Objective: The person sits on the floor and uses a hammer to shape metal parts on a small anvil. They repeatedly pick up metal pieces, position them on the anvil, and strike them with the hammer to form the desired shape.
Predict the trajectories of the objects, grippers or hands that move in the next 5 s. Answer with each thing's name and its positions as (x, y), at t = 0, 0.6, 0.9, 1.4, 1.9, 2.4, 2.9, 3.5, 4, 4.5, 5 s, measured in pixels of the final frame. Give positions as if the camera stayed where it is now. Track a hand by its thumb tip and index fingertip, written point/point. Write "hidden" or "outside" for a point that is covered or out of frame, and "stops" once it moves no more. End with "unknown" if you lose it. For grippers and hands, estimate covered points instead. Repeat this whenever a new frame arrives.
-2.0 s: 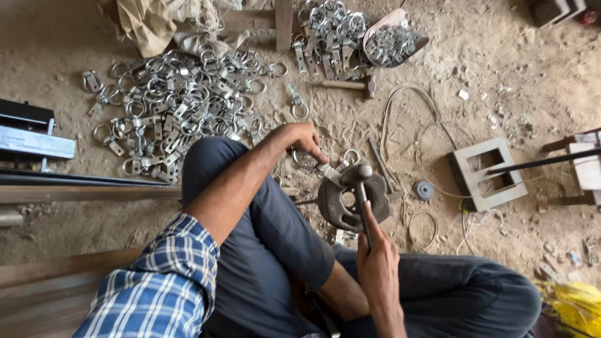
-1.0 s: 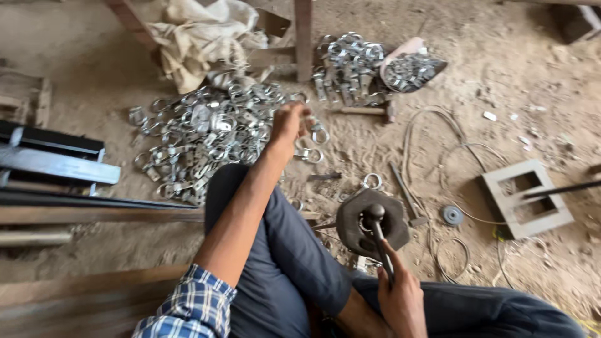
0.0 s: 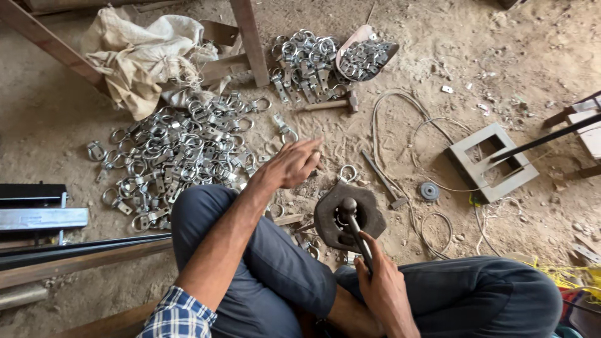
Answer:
ball-peen hammer with dark metal handle: (360, 239) (362, 242) (362, 241) (365, 259) stops
left hand: (316, 153)/(321, 144) (321, 166)/(318, 162) (320, 171)/(318, 153) (310, 189)/(310, 175) (309, 190)/(309, 175) (304, 190)/(304, 176) (308, 165)/(303, 145) (310, 142)/(295, 109) (303, 194)/(303, 182) stops
right hand: (356, 261)/(364, 233) (359, 262)/(368, 232) (363, 264)/(367, 232) (383, 214)/(382, 206) (388, 249)/(380, 241) (412, 212)/(434, 183) (415, 192)/(447, 171) (431, 193)/(469, 175) (387, 216)/(387, 225) (383, 217)/(384, 230) (382, 217)/(383, 228)

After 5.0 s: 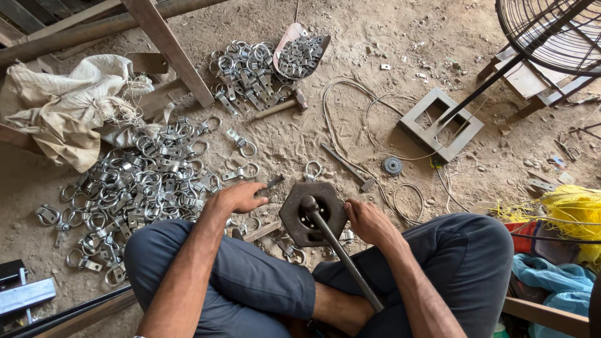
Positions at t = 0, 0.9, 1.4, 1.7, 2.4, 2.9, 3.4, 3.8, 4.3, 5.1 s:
left hand: (266, 200)/(263, 188) (264, 199)/(261, 190) (262, 199)/(260, 188) (262, 199)/(259, 190) (263, 200)/(260, 188) (263, 200)/(260, 189) (263, 200)/(261, 189) (266, 198)/(264, 189) (257, 163)/(243, 165) (257, 191)/(249, 202)
right hand: (346, 204)/(350, 214) (401, 176)/(379, 175) (409, 178)/(377, 173) (407, 178)/(374, 172) (336, 204)/(343, 188) (330, 215)/(338, 189) (331, 217)/(343, 205) (332, 211)/(343, 196) (407, 174)/(406, 162) (391, 186)/(400, 152)

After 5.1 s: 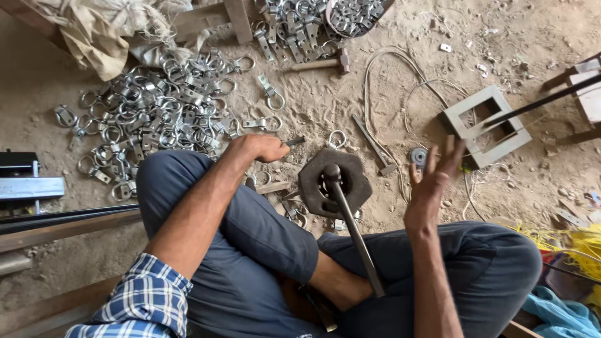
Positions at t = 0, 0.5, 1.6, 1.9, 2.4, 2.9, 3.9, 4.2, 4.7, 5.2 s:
left hand: (283, 147)/(272, 156) (287, 161)/(285, 151) (287, 159)/(282, 156) (292, 174)/(296, 150) (299, 205)/(326, 154) (295, 189)/(320, 152) (297, 176)/(297, 158) stops
right hand: (438, 178)/(455, 144) (356, 199)/(372, 174) (356, 199)/(369, 177) (361, 187)/(368, 184) (355, 186)/(365, 195) (356, 186)/(373, 172) (357, 192)/(372, 177) stops

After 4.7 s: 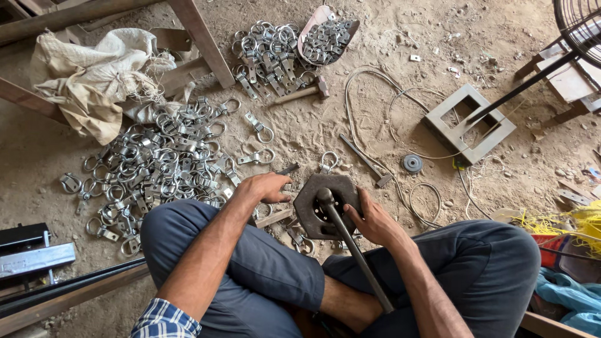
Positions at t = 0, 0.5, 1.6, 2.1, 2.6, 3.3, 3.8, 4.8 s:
left hand: (289, 201)/(287, 183) (288, 201)/(288, 182) (249, 117)/(242, 113) (251, 116)/(253, 114) (253, 115)/(255, 115) (243, 120)/(278, 123) (277, 182)/(271, 194) (287, 190)/(288, 180)
right hand: (348, 207)/(360, 188) (348, 207)/(360, 187) (411, 174)/(426, 144) (406, 179)/(417, 147) (406, 178)/(409, 146) (390, 178)/(395, 153) (350, 204)/(358, 203) (350, 202)/(358, 204)

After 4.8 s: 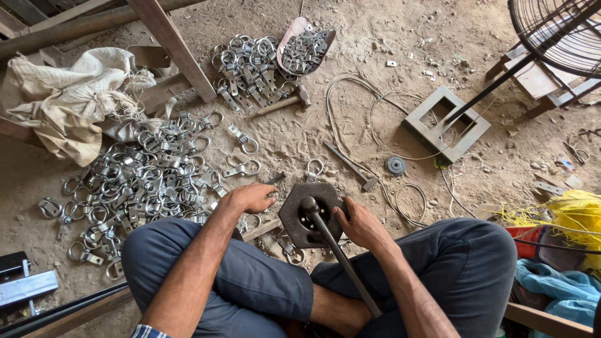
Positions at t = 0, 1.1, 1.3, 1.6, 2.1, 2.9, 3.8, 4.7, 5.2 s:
left hand: (273, 201)/(274, 190) (273, 200)/(274, 189) (273, 197)/(273, 188) (271, 197)/(265, 195) (272, 205)/(269, 201) (271, 207)/(272, 198) (269, 206)/(272, 193) (384, 295)/(420, 233) outside/(431, 270)
right hand: (336, 209)/(345, 210) (336, 209)/(343, 205) (339, 201)/(352, 180) (361, 192)/(362, 177) (337, 224)/(345, 194) (336, 223)/(344, 192) (349, 200)/(356, 180) (417, 179)/(378, 157) (430, 236)/(352, 228)

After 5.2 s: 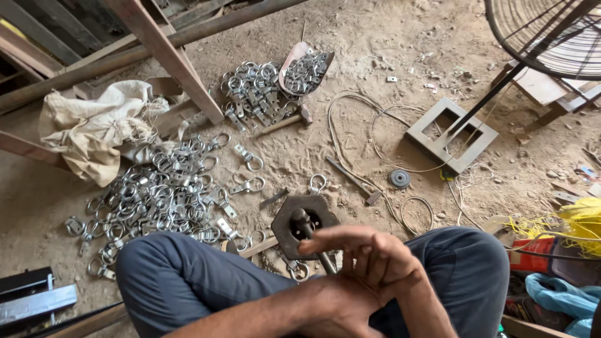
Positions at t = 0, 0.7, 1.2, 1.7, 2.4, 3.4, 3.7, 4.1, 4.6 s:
left hand: outside/(416, 269) (369, 302)/(376, 245) (289, 182)/(285, 171) (261, 184)/(258, 182) (275, 204)/(273, 201) (271, 163)/(268, 158) (274, 143)/(271, 138) (286, 131)/(277, 116) (281, 128)/(277, 117)
right hand: (398, 232)/(326, 226) (368, 190)/(321, 186) (314, 191)/(320, 184) (284, 214)/(292, 193) (284, 216)/(294, 200) (288, 222)/(294, 208) (286, 241)/(287, 230) unknown

